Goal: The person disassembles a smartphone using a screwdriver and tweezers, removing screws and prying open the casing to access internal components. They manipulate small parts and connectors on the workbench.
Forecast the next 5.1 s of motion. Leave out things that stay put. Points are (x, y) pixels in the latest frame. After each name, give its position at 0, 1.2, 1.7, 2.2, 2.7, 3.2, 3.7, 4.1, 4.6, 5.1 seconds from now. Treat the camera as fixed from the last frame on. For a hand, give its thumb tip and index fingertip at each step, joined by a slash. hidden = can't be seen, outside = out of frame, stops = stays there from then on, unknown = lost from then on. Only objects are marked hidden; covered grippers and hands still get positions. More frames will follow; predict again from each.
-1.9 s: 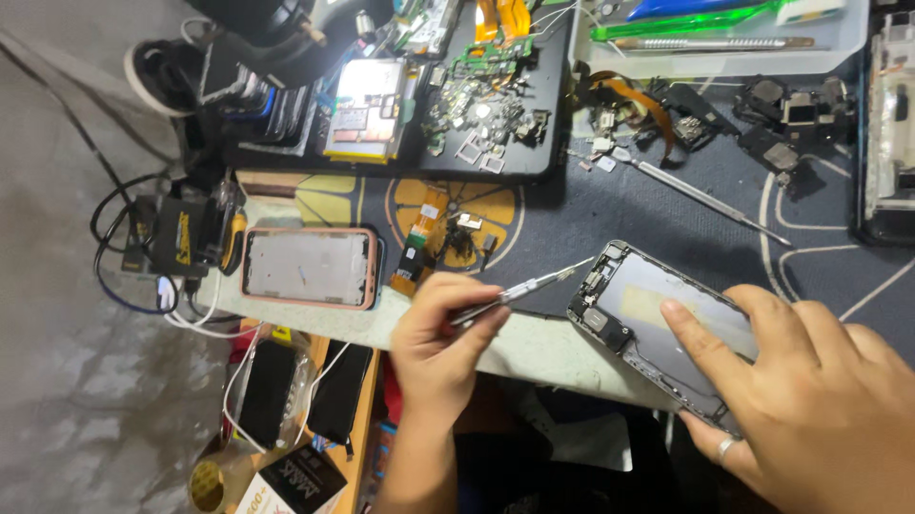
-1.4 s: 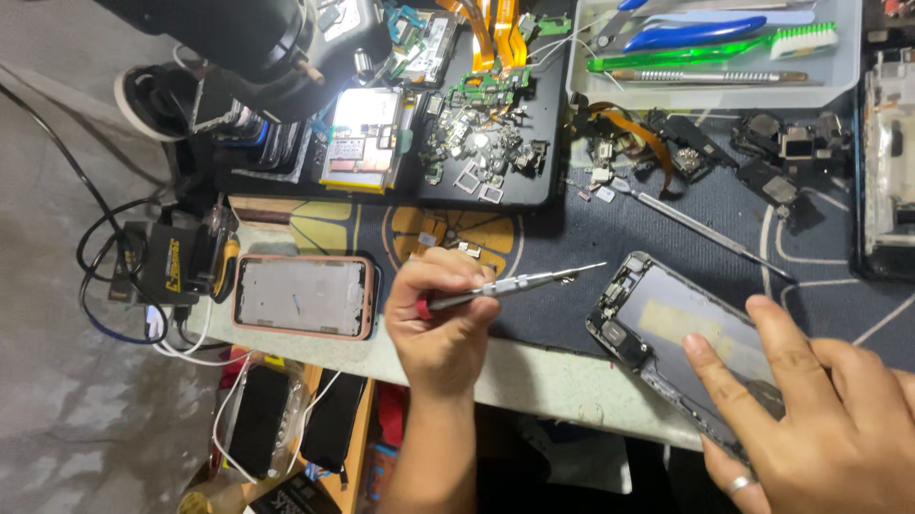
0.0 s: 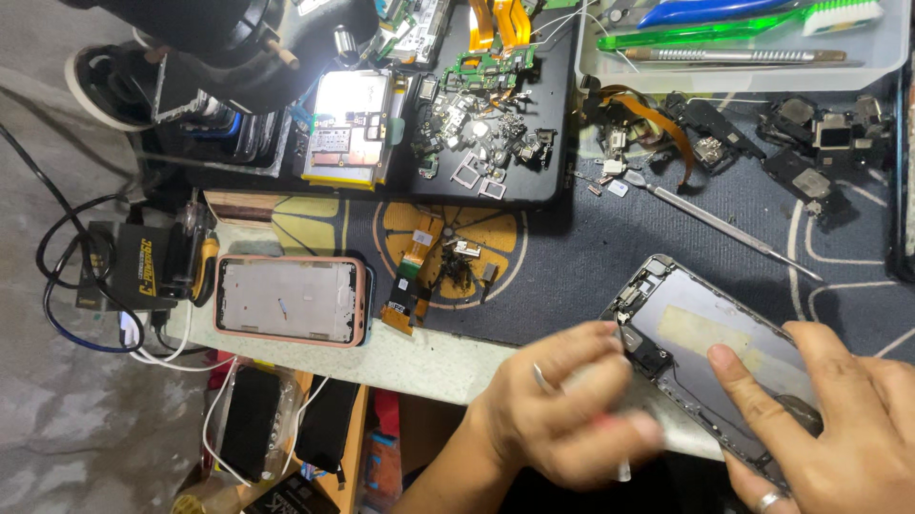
red-capped precision screwdriver: (623, 407) (546, 283) (537, 278) (567, 333) (548, 315) (532, 297) (535, 309) (541, 288) (534, 321) (550, 331)
left hand: (629, 421)/(638, 426) (553, 288)/(509, 232) (547, 279)/(501, 222) (583, 338)/(535, 322) (566, 317)/(515, 284) (544, 297)/(496, 252) (555, 318)/(501, 274) (553, 293)/(511, 243) (556, 326)/(503, 296) (571, 329)/(531, 310)
right hand: (741, 439)/(722, 353) (746, 456)/(715, 351) (752, 456)/(713, 351) (743, 450)/(714, 353) (747, 456)/(712, 354) (749, 461)/(712, 354) (749, 462)/(710, 355) (736, 456)/(709, 356) stops

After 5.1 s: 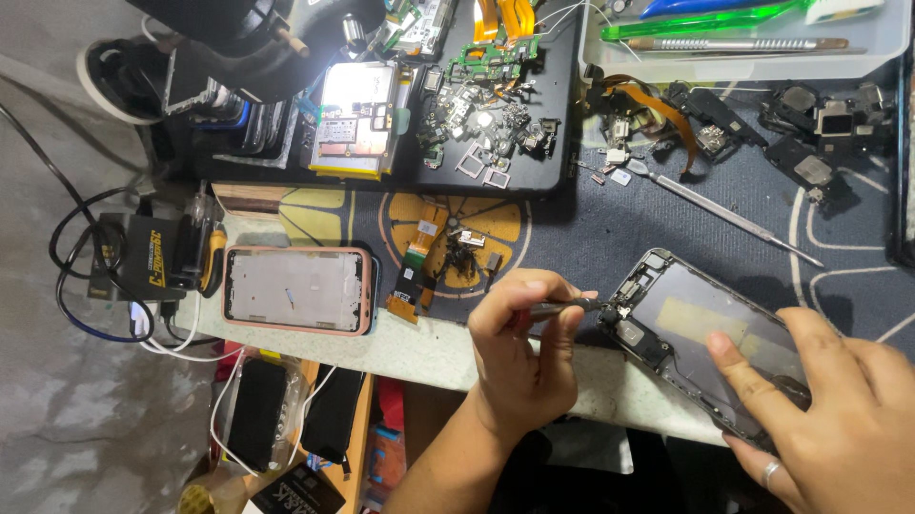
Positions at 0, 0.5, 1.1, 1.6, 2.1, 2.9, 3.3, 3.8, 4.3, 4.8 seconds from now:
red-capped precision screwdriver: (555, 308) (570, 293) (591, 273) (594, 275) (597, 277) (588, 277) (589, 279) (598, 286) (594, 275) (562, 331)
left hand: (575, 308)/(536, 286) (624, 304)/(674, 274) (616, 266)/(609, 229) (631, 284)/(619, 253) (614, 284)/(599, 237) (611, 282)/(585, 246) (614, 281)/(584, 251) (621, 286)/(595, 260) (628, 282)/(592, 243) (590, 330)/(537, 321)

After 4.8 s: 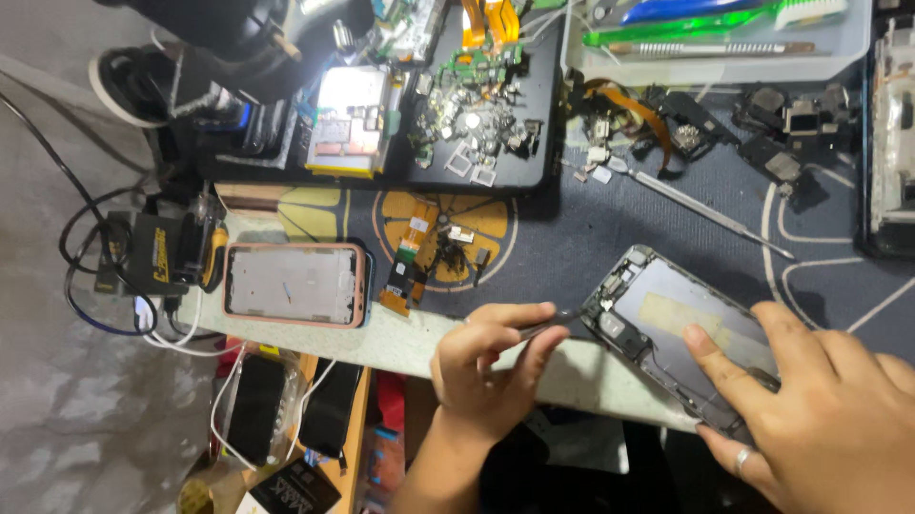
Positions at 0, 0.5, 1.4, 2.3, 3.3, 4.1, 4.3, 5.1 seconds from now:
opened gray smartphone housing: (692, 340) (680, 335) (680, 330) (697, 336) (697, 336) (676, 330) stops
red-capped precision screwdriver: (543, 326) (567, 298) (797, 201) (764, 180) (730, 185) stops
thin metal pry tool: (702, 208) (702, 208) hidden (761, 205) hidden (541, 420) stops
left hand: (569, 324)/(517, 315) (571, 311)/(535, 318) (760, 220)/(772, 200) (745, 223)/(756, 209) (495, 325)/(489, 316) (567, 356)/(573, 341) (567, 352)/(570, 338) (569, 348)/(570, 338)
right hand: (715, 436)/(690, 333) (702, 433)/(691, 328) (701, 414)/(713, 332) (805, 235)/(812, 221) (762, 254)/(778, 239) (645, 332)/(607, 288) (641, 331)/(604, 291) (650, 329)/(599, 292)

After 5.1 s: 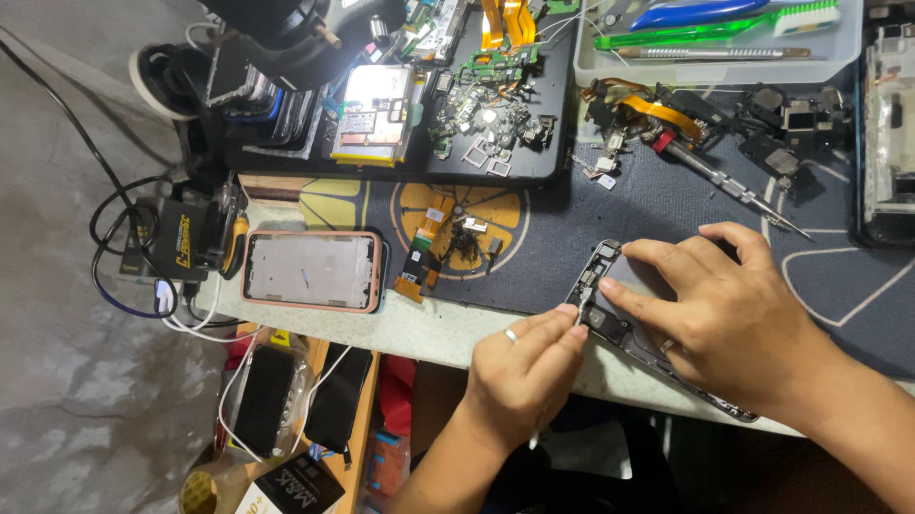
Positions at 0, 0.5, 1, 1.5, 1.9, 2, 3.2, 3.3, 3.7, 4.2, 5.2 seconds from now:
thin metal pry tool: (543, 417) (584, 308) (566, 390) (593, 304) (595, 304) (597, 304) (597, 304) (598, 307) (568, 399) (579, 389) (537, 403)
left hand: (578, 337)/(579, 327) (591, 339)/(577, 350) (584, 346)/(586, 330) (608, 350)/(598, 346) (611, 352)/(602, 344) (611, 352)/(602, 342) (604, 357)/(599, 340) (593, 355)/(594, 342) (591, 354)/(589, 346) (592, 360)/(591, 343) (570, 345)/(574, 328)

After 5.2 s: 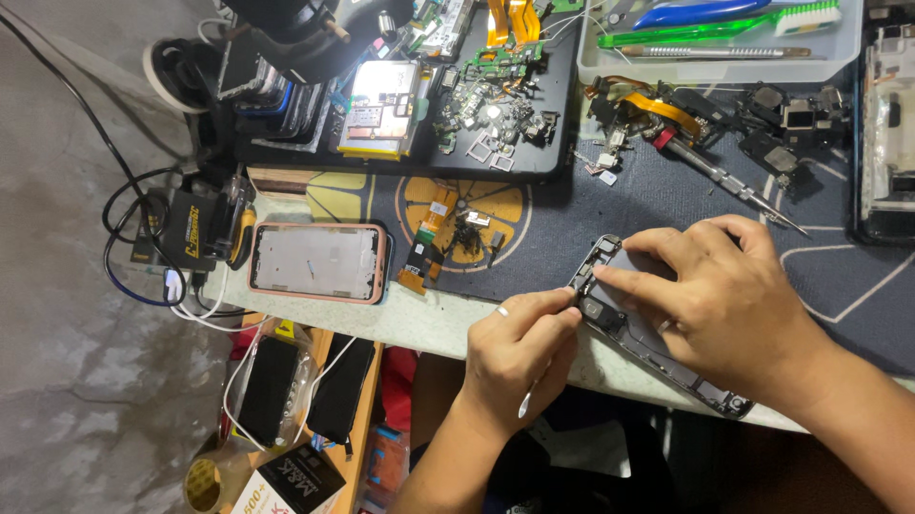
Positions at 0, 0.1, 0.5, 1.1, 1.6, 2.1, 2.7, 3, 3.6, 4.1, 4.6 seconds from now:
thin metal pry tool: (536, 385) (537, 392) (505, 350) (511, 323) (536, 302) (528, 289) (549, 319) (552, 323) (517, 275) (520, 278) (559, 357)
left hand: (568, 331)/(573, 313) (571, 328)/(574, 313) (558, 308)/(557, 308) (569, 297)/(561, 293) (585, 270)/(572, 266) (584, 263)/(572, 264) (588, 281)/(575, 279) (593, 280)/(583, 279) (575, 259)/(563, 263) (575, 257)/(560, 267) (595, 282)/(583, 293)
right hand: (642, 310)/(602, 275) (639, 309)/(601, 276) (640, 307)/(601, 276) (638, 306)/(610, 276) (646, 310)/(610, 275) (639, 307)/(610, 276) (642, 308)/(615, 269) (634, 305)/(616, 263) (634, 302)/(616, 265) (638, 307)/(614, 267) (642, 307)/(608, 264)

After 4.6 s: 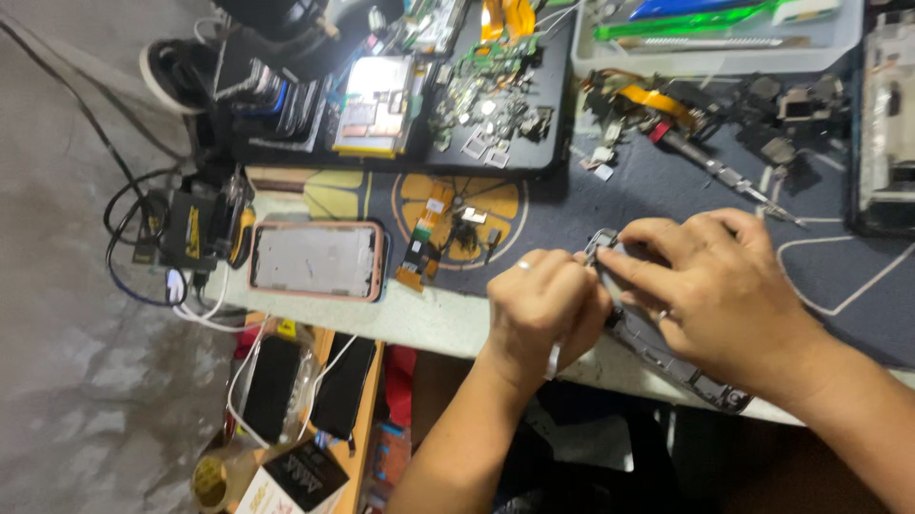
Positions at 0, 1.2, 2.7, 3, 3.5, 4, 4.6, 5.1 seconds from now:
opened gray smartphone housing: (669, 321) (714, 309) (701, 317) (704, 317) (706, 318) (713, 318) (714, 301) (722, 310)
thin metal pry tool: (555, 350) (537, 278) (546, 309) (549, 307) (556, 317) (557, 343) (559, 343) (558, 367)
left hand: (590, 275)/(578, 287) (588, 257)/(573, 259) (586, 280)/(568, 283) (587, 278)/(571, 278) (595, 281)/(583, 280) (599, 299)/(593, 293) (600, 299)/(599, 290) (607, 301)/(596, 307)
right hand: (638, 300)/(605, 257) (716, 388)/(789, 256) (661, 383)/(777, 233) (662, 388)/(778, 234) (667, 388)/(774, 239) (673, 377)/(788, 223) (691, 340)/(791, 217) (684, 360)/(786, 220)

